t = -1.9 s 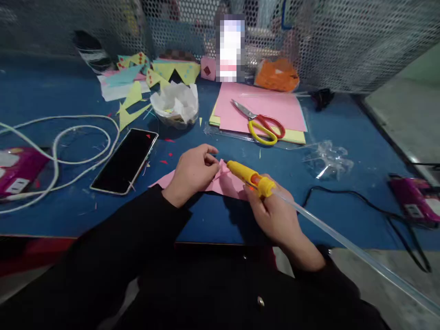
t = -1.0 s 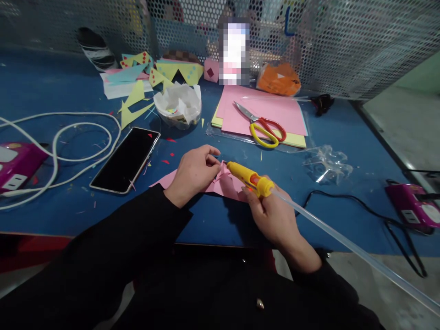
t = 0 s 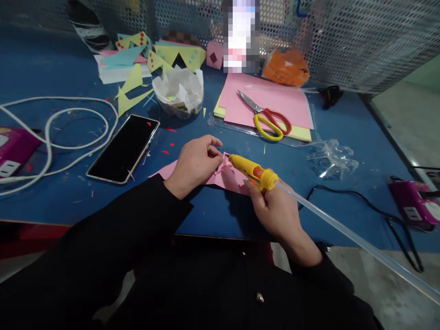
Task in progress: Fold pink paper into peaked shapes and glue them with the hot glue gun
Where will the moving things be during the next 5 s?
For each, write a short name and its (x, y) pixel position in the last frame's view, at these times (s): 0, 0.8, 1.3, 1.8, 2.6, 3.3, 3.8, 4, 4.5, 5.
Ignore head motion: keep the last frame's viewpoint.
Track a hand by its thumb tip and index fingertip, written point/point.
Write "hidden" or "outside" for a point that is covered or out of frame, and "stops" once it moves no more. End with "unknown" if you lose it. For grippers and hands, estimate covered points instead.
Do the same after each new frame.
yellow hot glue gun: (256, 173) (257, 174) (261, 174) (379, 143) (347, 146) (351, 153) stops
left hand: (218, 159)/(223, 149) (219, 159)/(223, 149) (218, 159)/(223, 148) (217, 156)/(222, 145) (220, 157)/(226, 151) (229, 180)/(236, 165) (235, 187)/(242, 165) (237, 189)/(242, 165) (243, 199)/(242, 162) (244, 204)/(240, 169)
right hand: (248, 180)/(250, 184) (249, 180)/(252, 185) (253, 181)/(252, 189) (366, 155)/(355, 150) (341, 166)/(350, 141) (255, 189)/(250, 162) stops

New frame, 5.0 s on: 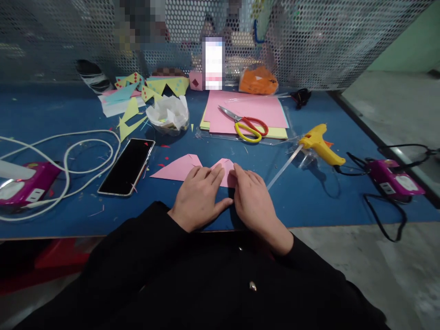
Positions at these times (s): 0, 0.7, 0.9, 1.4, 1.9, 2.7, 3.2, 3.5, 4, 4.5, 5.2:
left hand: (233, 200)/(226, 171) (220, 198)/(221, 176) (216, 196)/(204, 167) (216, 196)/(200, 168) (215, 196)/(205, 169) (209, 200)/(204, 175) (207, 199)/(205, 173) (206, 199)/(204, 176) (206, 199)/(200, 168) (209, 195)/(202, 167) (211, 179)/(208, 171)
right hand: (238, 188)/(232, 165) (226, 188)/(217, 167) (221, 190)/(218, 169) (221, 188)/(219, 167) (220, 188)/(219, 167) (222, 189)/(220, 167) (223, 189)/(219, 168) (223, 189)/(219, 168) (223, 189)/(220, 167) (222, 187)/(219, 168) (303, 156)/(329, 142)

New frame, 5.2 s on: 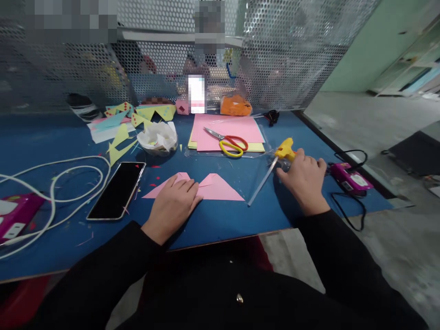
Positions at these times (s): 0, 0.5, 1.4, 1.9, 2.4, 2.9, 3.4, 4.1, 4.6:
folded pink paper with two peaks: (199, 189) (199, 189) (195, 187) (195, 187) (194, 186) (196, 191) (198, 194) (199, 198) (199, 198)
left hand: (202, 194)/(199, 187) (172, 192)/(167, 179) (174, 199)/(169, 186) (186, 199)/(188, 190) (185, 198)/(187, 191) (186, 201)/(189, 198) (191, 203)/(195, 200) (195, 204)/(195, 206) (195, 201)/(194, 206)
right hand: (280, 166)/(297, 152) (248, 191)/(249, 174) (215, 193)/(211, 190) (207, 191)/(204, 194) (201, 193)/(198, 194) (204, 198)/(201, 200) (213, 198)/(210, 202) (205, 203)/(204, 205) (206, 199)/(209, 203)

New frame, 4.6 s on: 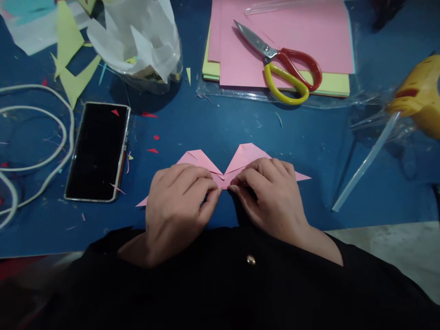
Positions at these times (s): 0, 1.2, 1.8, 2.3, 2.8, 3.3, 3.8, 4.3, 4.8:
folded pink paper with two peaks: (223, 178) (225, 176) (225, 175) (225, 173) (225, 171) (224, 169) (228, 171) (228, 178) (226, 179)
left hand: (217, 184)/(216, 190) (234, 209)/(235, 192) (253, 216)/(250, 187) (263, 216)/(260, 184) (264, 216)/(265, 181) (268, 215)/(273, 177) (267, 214)/(269, 177) (229, 189)/(226, 180) (217, 187)/(214, 191)
right hand: (234, 181)/(237, 184) (249, 178)/(250, 182) (264, 175)/(263, 177) (272, 173)/(272, 176) (286, 170)/(286, 174) (297, 169)/(297, 173) (295, 199)/(287, 181) (258, 216)/(266, 180) (237, 231)/(238, 184)

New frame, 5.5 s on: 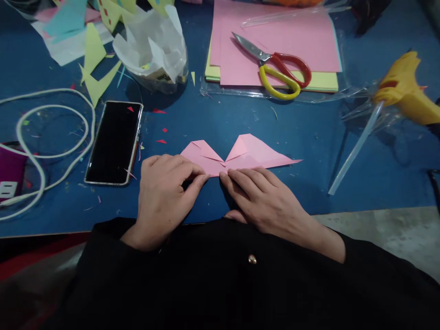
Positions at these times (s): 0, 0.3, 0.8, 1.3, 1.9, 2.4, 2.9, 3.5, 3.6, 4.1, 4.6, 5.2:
folded pink paper with two peaks: (225, 165) (224, 165) (224, 166) (223, 167) (224, 167) (223, 167) (224, 167) (227, 162) (228, 155) stops
left hand: (206, 171)/(203, 179) (202, 170)/(197, 181) (194, 173)/(187, 182) (179, 179)/(175, 183) (167, 179)/(159, 187) (189, 205)/(187, 189) (183, 217)/(173, 187) (199, 178)/(208, 171) (200, 171)/(208, 165) (228, 190)/(227, 166) (228, 188)/(228, 162) (226, 187)/(228, 163)
right hand: (223, 219)/(221, 177) (220, 217)/(218, 175) (215, 218)/(213, 177) (209, 216)/(201, 177) (206, 216)/(193, 177) (206, 216)/(194, 176) (204, 218)/(193, 177) (259, 168)/(250, 165) (259, 164)/(250, 164) (237, 196)/(228, 170) (244, 197)/(242, 163) (262, 187)/(261, 163)

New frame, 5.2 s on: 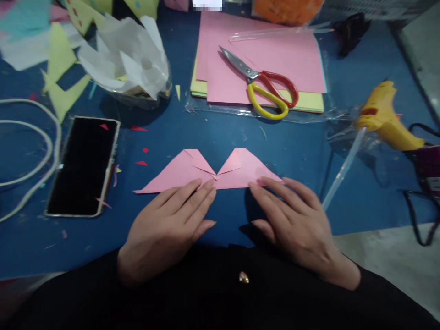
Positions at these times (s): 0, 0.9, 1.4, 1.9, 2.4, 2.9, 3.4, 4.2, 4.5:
left hand: (215, 216)/(216, 189) (186, 216)/(185, 189) (179, 204)/(192, 196) (204, 197)/(206, 191) (204, 193)/(205, 191) (205, 188)/(207, 188) (210, 181)/(203, 187) (214, 193)/(222, 188) (210, 195)/(221, 187)
right hand: (252, 216)/(251, 189) (223, 222)/(217, 190) (230, 205)/(220, 189) (242, 190)/(237, 191) (236, 187)/(225, 185) (230, 182)/(227, 185) (231, 180)/(229, 181) (233, 179)/(229, 180) (241, 180)/(241, 183)

